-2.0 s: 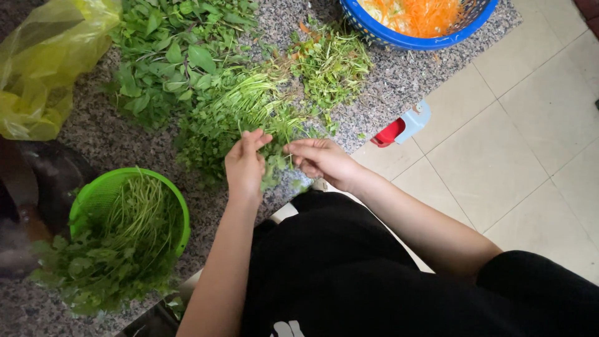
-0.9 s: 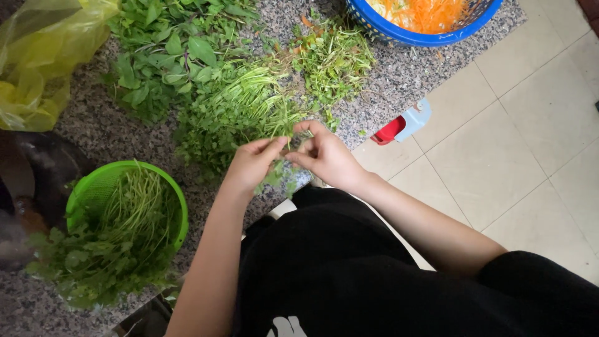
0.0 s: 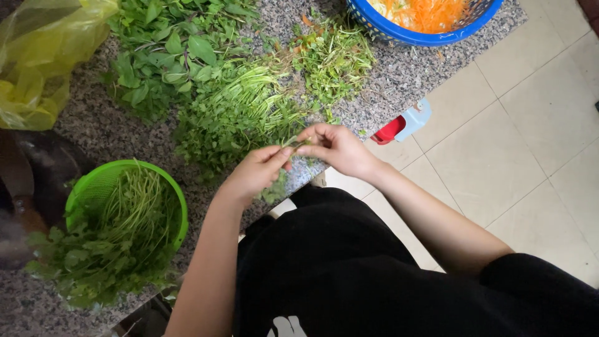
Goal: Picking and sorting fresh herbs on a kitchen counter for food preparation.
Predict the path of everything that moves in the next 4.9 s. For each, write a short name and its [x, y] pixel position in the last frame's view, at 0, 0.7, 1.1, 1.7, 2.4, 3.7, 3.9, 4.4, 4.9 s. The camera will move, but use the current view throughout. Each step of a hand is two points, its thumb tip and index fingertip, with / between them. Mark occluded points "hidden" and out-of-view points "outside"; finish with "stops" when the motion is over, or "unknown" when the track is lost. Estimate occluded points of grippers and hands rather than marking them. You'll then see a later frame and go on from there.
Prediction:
small cilantro sprig bunch: [285, 155] [276, 142] [230, 165] [138, 202] hidden hidden hidden hidden hidden
cilantro bunch with root: hidden hidden hidden hidden hidden [278, 121] [278, 122] [277, 124] [332, 61]
left hand: [287, 149]/[293, 163] [281, 142]/[284, 165] [232, 162]/[244, 164] [146, 202]/[125, 192] [281, 139]/[283, 120] [268, 127]/[269, 124] [270, 128]/[269, 122] [304, 155]/[293, 123] [299, 150]/[282, 123]
right hand: [299, 154]/[299, 144] [300, 132]/[300, 133] [317, 75]/[313, 63] [307, 130]/[303, 128] [298, 146]/[301, 146] [320, 85]/[319, 78] [296, 109]/[303, 116] [295, 111]/[317, 125] [418, 17]/[418, 44]

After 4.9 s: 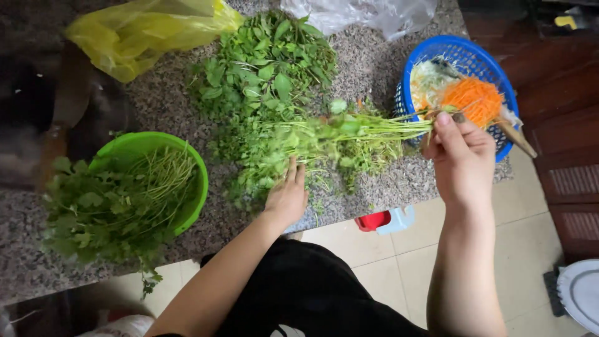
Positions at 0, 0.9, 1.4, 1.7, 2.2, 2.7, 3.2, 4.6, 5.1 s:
cilantro bunch with root: [370, 127] [385, 141] [388, 143] [390, 144] [396, 151] [369, 164] [338, 175] [327, 199] [323, 202]
left hand: [305, 192]/[299, 164] [324, 174]/[326, 160] [348, 167]/[336, 150] [339, 180]/[335, 163] [343, 171]/[342, 147] [371, 150]/[386, 140] [357, 174]/[355, 176] [344, 172]/[356, 190] [349, 191]/[352, 194]
right hand: [445, 119]/[441, 137] [451, 127]/[444, 138] [449, 128]/[443, 137] [464, 131]/[454, 149] [464, 146]/[453, 160] [428, 148]/[419, 162] [407, 146]/[394, 145] [377, 172]/[371, 157] [358, 192]/[355, 188]

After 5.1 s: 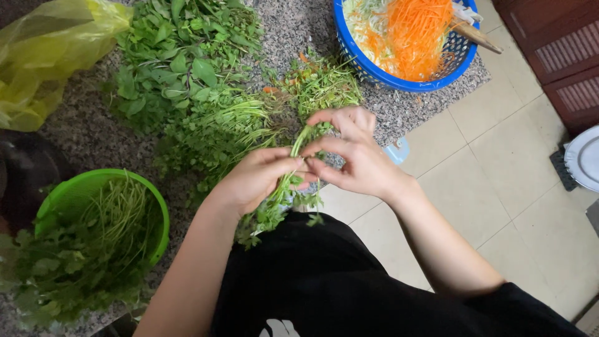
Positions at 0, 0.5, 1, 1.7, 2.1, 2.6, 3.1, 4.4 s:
cilantro bunch with root: [285, 178] [282, 175] [280, 175] [214, 124] [248, 142] [278, 163] [277, 172] [274, 168]
left hand: [305, 160]/[312, 161] [304, 152]/[317, 155] [295, 150]/[309, 152] [197, 114]/[208, 99] [235, 128]/[252, 119] [283, 154]/[300, 153] [287, 158]/[289, 155] [288, 158]/[303, 164]
right hand: [308, 161]/[305, 158] [308, 161]/[304, 156] [299, 163]/[298, 161] [374, 138]/[376, 139] [362, 108]/[386, 89] [305, 135]/[300, 128] [290, 160]/[287, 154] [312, 139]/[305, 136]

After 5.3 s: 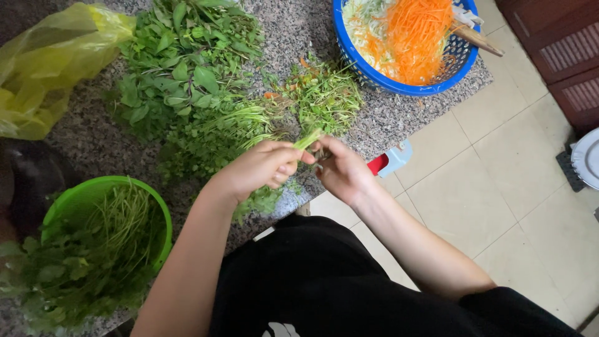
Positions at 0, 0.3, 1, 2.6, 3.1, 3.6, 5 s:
cilantro bunch with root: [283, 165] [275, 166] [277, 170] [243, 147] hidden hidden hidden
left hand: [297, 150]/[309, 166] [286, 155]/[299, 170] [293, 160]/[302, 174] [255, 177]/[257, 150] [261, 172]/[262, 154] [269, 173]/[268, 163] [269, 161]/[264, 159]

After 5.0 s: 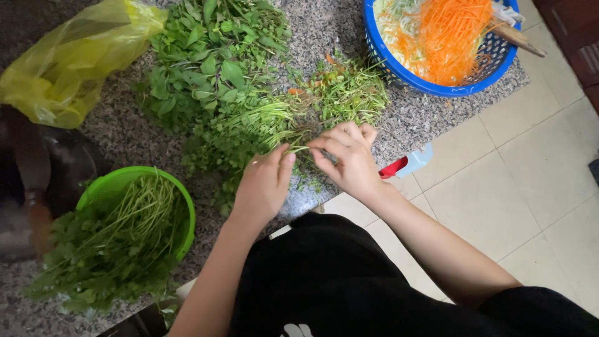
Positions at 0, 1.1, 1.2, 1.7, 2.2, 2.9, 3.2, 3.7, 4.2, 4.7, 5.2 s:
bunch of thin cilantro stems: [286, 153] [222, 161] [221, 161] [273, 148] [261, 149] [283, 163] [285, 167] [279, 165] [277, 169] [251, 188] [219, 188]
left hand: [294, 155]/[287, 152] [225, 160]/[244, 166] [224, 161]/[243, 166] [272, 152]/[281, 147] [255, 145]/[268, 142] [286, 160]/[299, 169] [287, 162]/[301, 174] [278, 161]/[294, 173] [277, 165]/[291, 174] [241, 158]/[263, 154] [228, 178]/[224, 175]
right hand: [309, 150]/[310, 147] [296, 153]/[293, 146] [296, 154]/[296, 147] [299, 155]/[296, 152] [311, 146]/[307, 148] [314, 150]/[310, 143] [316, 153]/[311, 152] [314, 154]/[309, 149] [308, 158]/[304, 157] [338, 127]/[345, 112] [278, 166]/[278, 160]

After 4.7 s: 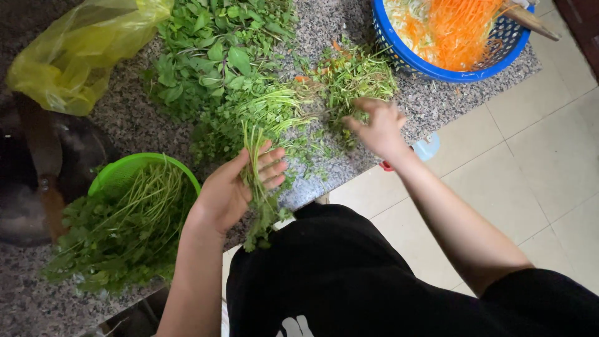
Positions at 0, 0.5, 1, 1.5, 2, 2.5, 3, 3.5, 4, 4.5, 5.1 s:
bunch of thin cilantro stems: [256, 178] [224, 178] [244, 155] [242, 157] [266, 179] [270, 165] [251, 168] [251, 171] [216, 177] [130, 209] hidden
left hand: [246, 147]/[268, 143] [233, 168]/[229, 165] [248, 155]/[249, 151] [248, 156]/[245, 159] [273, 165]/[276, 175] [276, 160]/[282, 153] [258, 160]/[264, 179] [254, 158]/[262, 183] [225, 173]/[240, 183] [156, 190]/[123, 182] [202, 177]/[171, 153]
right hand: [344, 116]/[351, 101] [283, 156]/[283, 150] [274, 159]/[275, 152] [292, 153]/[289, 157] [280, 157]/[275, 161] [287, 167]/[282, 168] [304, 155]/[295, 143] [276, 159]/[268, 157] [331, 111]/[331, 109] [345, 114]/[348, 103] [302, 128]/[300, 115]

